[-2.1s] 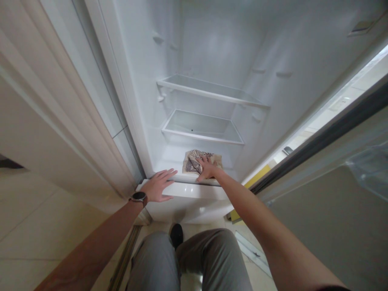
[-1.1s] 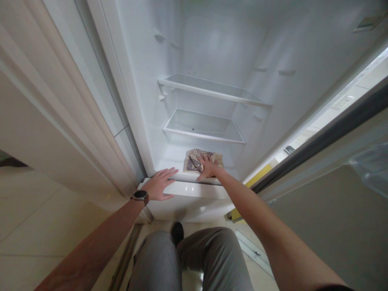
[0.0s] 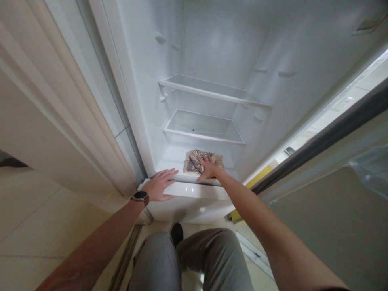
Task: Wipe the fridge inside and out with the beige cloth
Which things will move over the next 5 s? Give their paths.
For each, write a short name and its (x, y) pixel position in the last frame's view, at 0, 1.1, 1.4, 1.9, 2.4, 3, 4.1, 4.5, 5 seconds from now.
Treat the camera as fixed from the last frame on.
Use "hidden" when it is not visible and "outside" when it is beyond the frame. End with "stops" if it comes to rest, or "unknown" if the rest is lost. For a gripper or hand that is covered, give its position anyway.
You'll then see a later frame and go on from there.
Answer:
beige patterned cloth: hidden hidden (203, 161) (203, 161) (203, 161) (202, 161) (186, 158) (180, 157) hidden

